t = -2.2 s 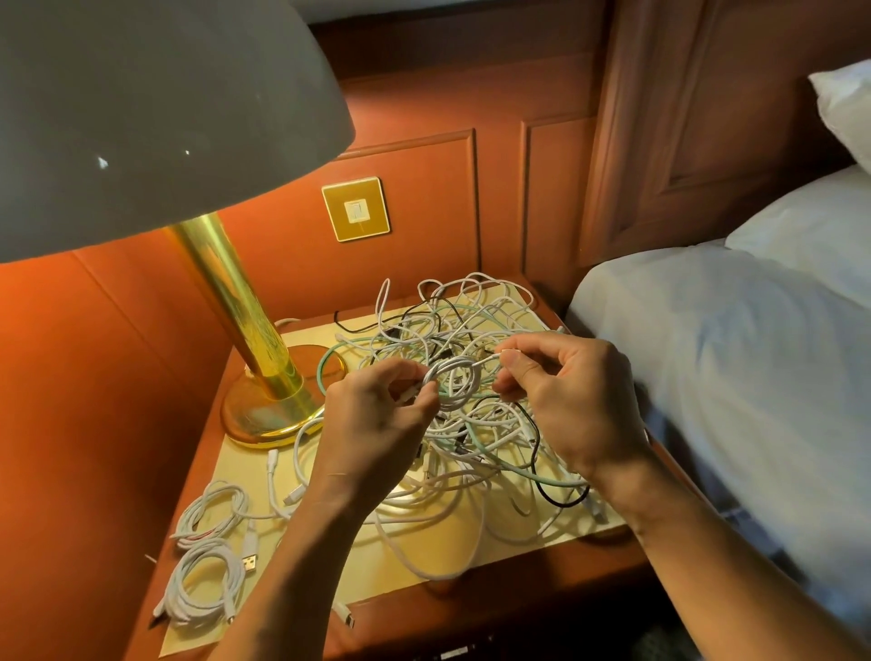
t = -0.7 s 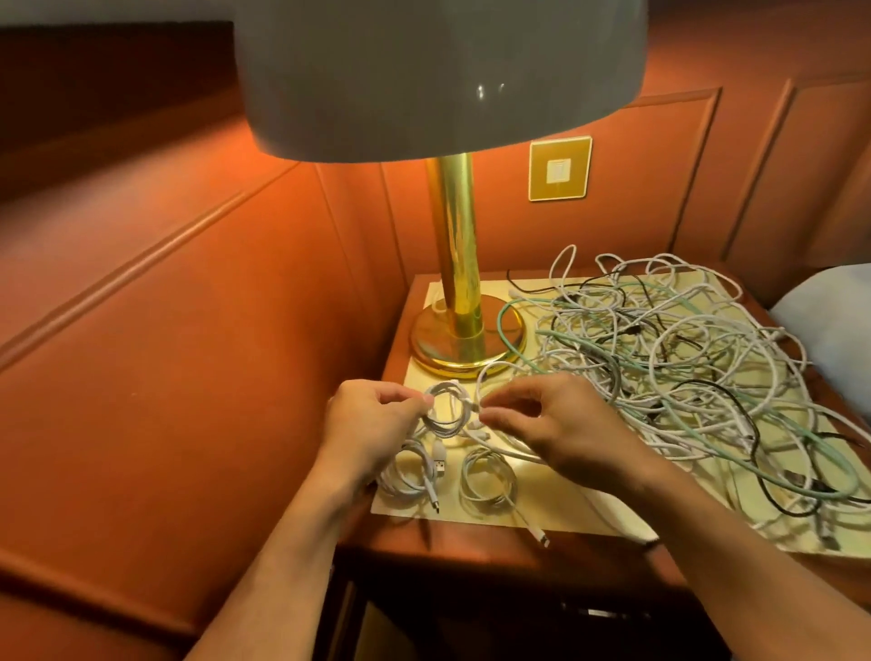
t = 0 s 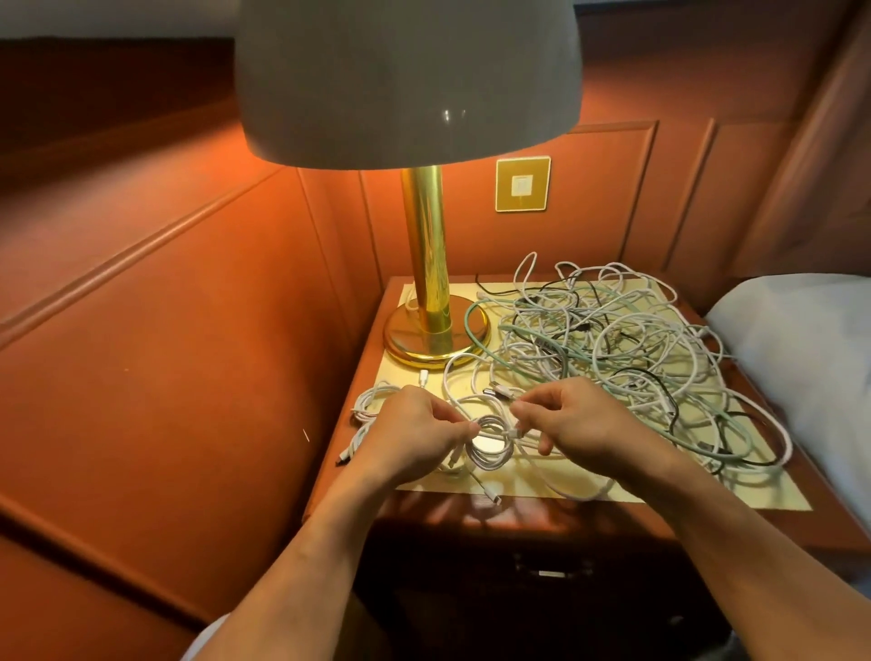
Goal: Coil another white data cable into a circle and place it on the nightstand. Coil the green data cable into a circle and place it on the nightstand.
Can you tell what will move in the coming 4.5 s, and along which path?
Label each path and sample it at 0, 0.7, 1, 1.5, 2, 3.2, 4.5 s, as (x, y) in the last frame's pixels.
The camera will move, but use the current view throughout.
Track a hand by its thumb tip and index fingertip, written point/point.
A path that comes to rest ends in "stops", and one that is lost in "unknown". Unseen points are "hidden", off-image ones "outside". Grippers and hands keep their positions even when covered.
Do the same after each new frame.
white data cable: (490, 442) (516, 342) (504, 283) (461, 276) (472, 268) stops
green data cable: (660, 425) (660, 425) (660, 425) (660, 425) (660, 425) (708, 113) outside
left hand: (479, 424)/(472, 437) (496, 334)/(499, 344) (481, 295)/(482, 295) (447, 316)/(449, 302) (461, 326)/(460, 311) (568, 230)/(576, 244) (710, 105)/(729, 127)
right hand: (513, 400)/(510, 418) (530, 322)/(529, 325) (517, 278)/(513, 292) (470, 269)/(476, 278) (500, 263)/(497, 261) outside outside

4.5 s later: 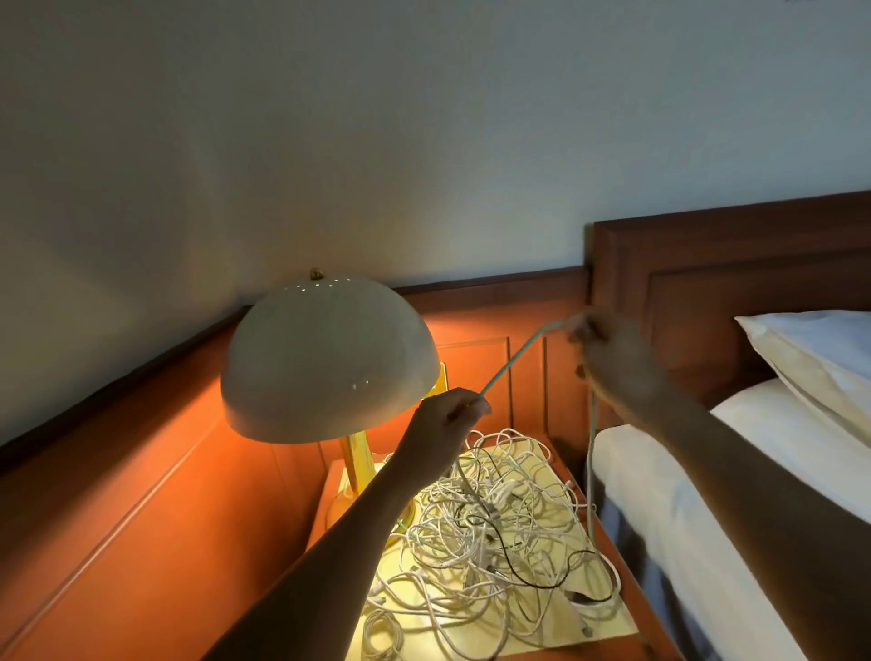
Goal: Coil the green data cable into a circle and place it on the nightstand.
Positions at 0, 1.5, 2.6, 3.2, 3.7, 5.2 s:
green data cable: (524, 348) (449, 408) (462, 486) (443, 487) (423, 489) (405, 500)
left hand: (479, 405)/(488, 416) (423, 419)/(425, 445) (430, 518)/(449, 525) (429, 487)/(449, 489) (418, 484)/(427, 468) (371, 486)/(407, 476)
right hand: (576, 325)/(557, 332) (480, 422)/(472, 438) (465, 473)/(460, 474) (457, 484)/(448, 484) (446, 528)/(451, 537) (439, 542)/(447, 547)

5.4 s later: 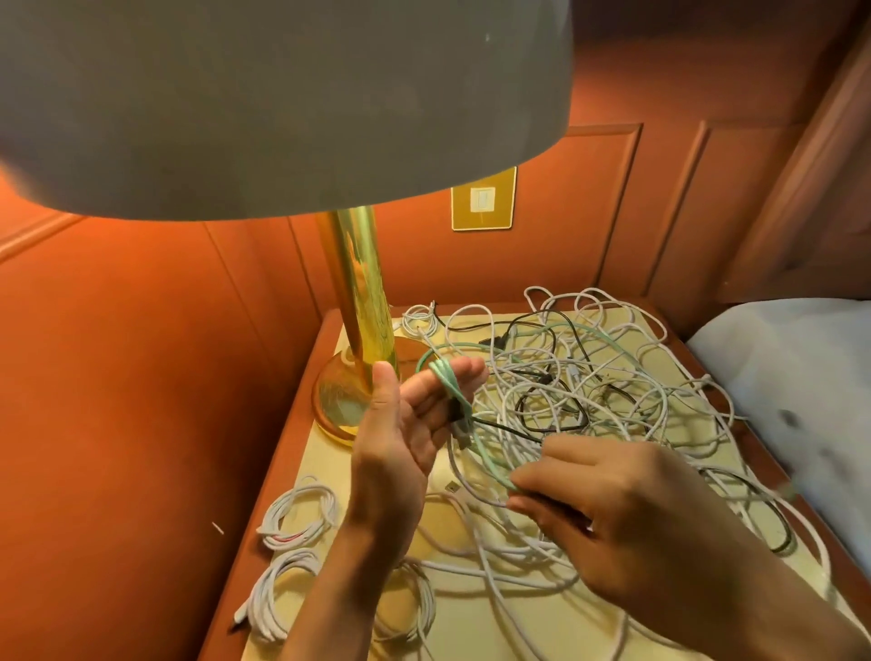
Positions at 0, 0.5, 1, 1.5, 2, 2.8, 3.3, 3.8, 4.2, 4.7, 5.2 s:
green data cable: (450, 384) (532, 459) (482, 419) (434, 383) (517, 451) (485, 420) (513, 438) (526, 435) (449, 380) (506, 409) (530, 425)
left hand: (385, 364)/(470, 364) (469, 401)/(558, 466) (414, 385)/(522, 416) (405, 402)/(445, 350) (496, 478)/(540, 458) (456, 387)/(480, 408) (492, 399)/(514, 433) (489, 416)/(531, 428) (404, 373)/(444, 365) (466, 398)/(503, 407) (489, 403)/(535, 415)
right hand: (515, 500)/(521, 505) (551, 424)/(557, 399) (561, 415)/(547, 392) (510, 481)/(511, 478) (554, 437)/(558, 415) (541, 426)/(513, 454) (530, 423)/(509, 440) (557, 415)/(539, 439) (571, 436)/(550, 425) (588, 393)/(587, 387) (559, 393)/(534, 422)

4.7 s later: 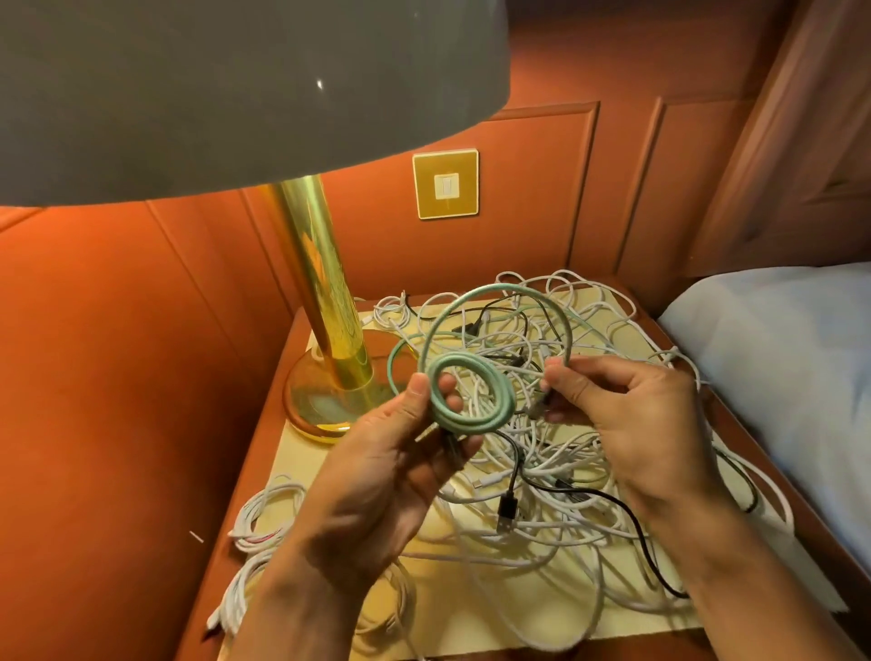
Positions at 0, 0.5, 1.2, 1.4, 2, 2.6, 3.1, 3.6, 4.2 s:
green data cable: (470, 391) (493, 404) (428, 376) (399, 373) (403, 372) (477, 373) (493, 375) (490, 370) (498, 399)
left hand: (426, 382)/(464, 388) (450, 386)/(498, 395) (402, 370)/(439, 371) (364, 367)/(409, 368) (366, 365)/(400, 360) (447, 383)/(481, 374) (469, 388)/(503, 380) (456, 381)/(493, 372) (474, 405)/(498, 417)
right hand: (550, 370)/(550, 364) (519, 371)/(496, 402) (533, 404)/(500, 392) (593, 365)/(566, 372) (600, 367)/(593, 358) (556, 374)/(545, 377) (544, 367)/(514, 372) (522, 382)/(500, 365) (526, 389)/(520, 358)

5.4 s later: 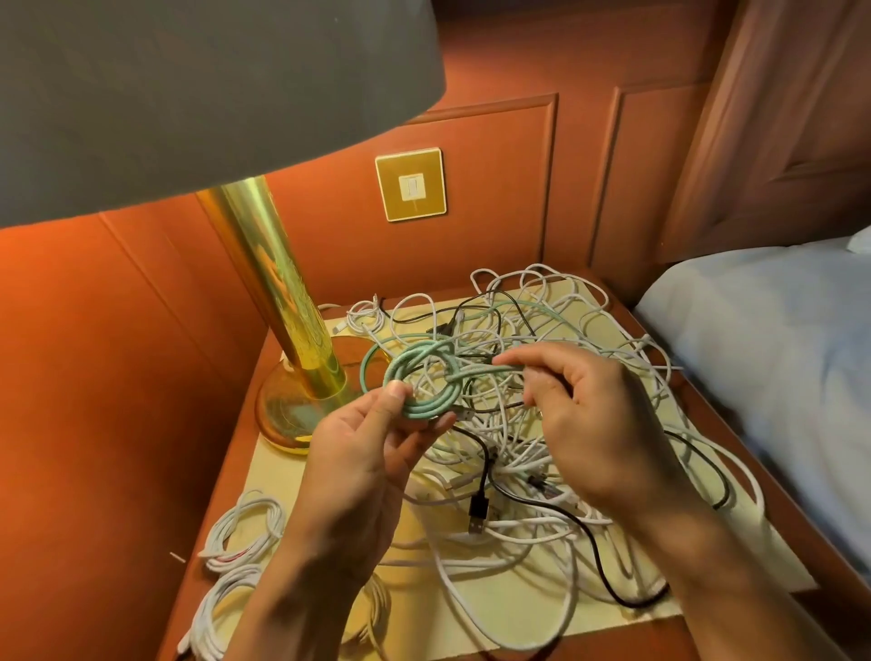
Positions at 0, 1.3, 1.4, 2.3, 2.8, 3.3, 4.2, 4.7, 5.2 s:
green data cable: (423, 379) (447, 414) (442, 407) (478, 396) (452, 392) (469, 395) (422, 392) (358, 448) (377, 462)
left hand: (397, 387)/(430, 390) (430, 407)/(448, 416) (416, 402)/(441, 414) (444, 404)/(474, 409) (433, 398)/(454, 393) (444, 412)/(456, 377) (398, 408)/(402, 376) (345, 452)/(351, 422) (373, 450)/(372, 421)
right hand: (535, 364)/(497, 356) (496, 393)/(471, 361) (497, 396)/(477, 359) (515, 370)/(487, 367) (451, 402)/(449, 398) (482, 408)/(476, 386) (474, 407)/(466, 370) (423, 435)/(420, 403) (423, 445)/(420, 432)

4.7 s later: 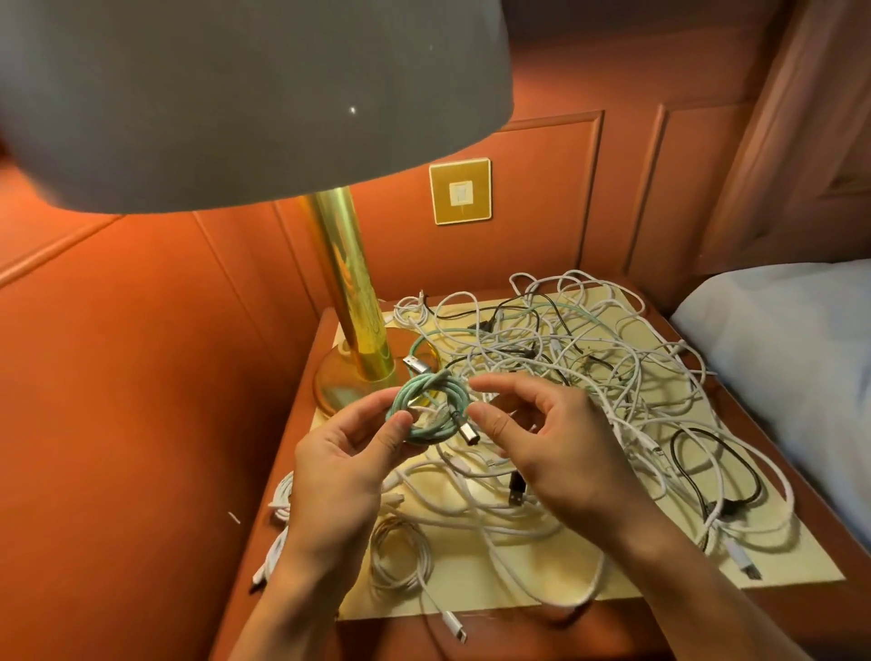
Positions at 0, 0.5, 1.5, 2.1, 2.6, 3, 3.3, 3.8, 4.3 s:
green data cable: (430, 406) (451, 411) (566, 317) (561, 295) (466, 291) (467, 306) (472, 296) stops
black data cable: (531, 300) (531, 300) (511, 302) (504, 304) (480, 321) (476, 325) (466, 318) (509, 305) (522, 267)
left hand: (406, 419)/(411, 395) (432, 419)/(429, 395) (472, 327)/(464, 328) (445, 348)/(444, 337) (414, 340)/(424, 346) (417, 337)/(428, 341) (424, 330)/(444, 308) (484, 315)/(501, 299) (496, 275)/(504, 299)
right hand: (477, 407)/(473, 381) (478, 415)/(475, 403) (567, 323)/(573, 310) (564, 305)/(571, 298) (467, 289)/(476, 289) (475, 298)/(487, 296) (482, 316)/(464, 302) (538, 292)/(522, 287) (552, 254)/(536, 258)

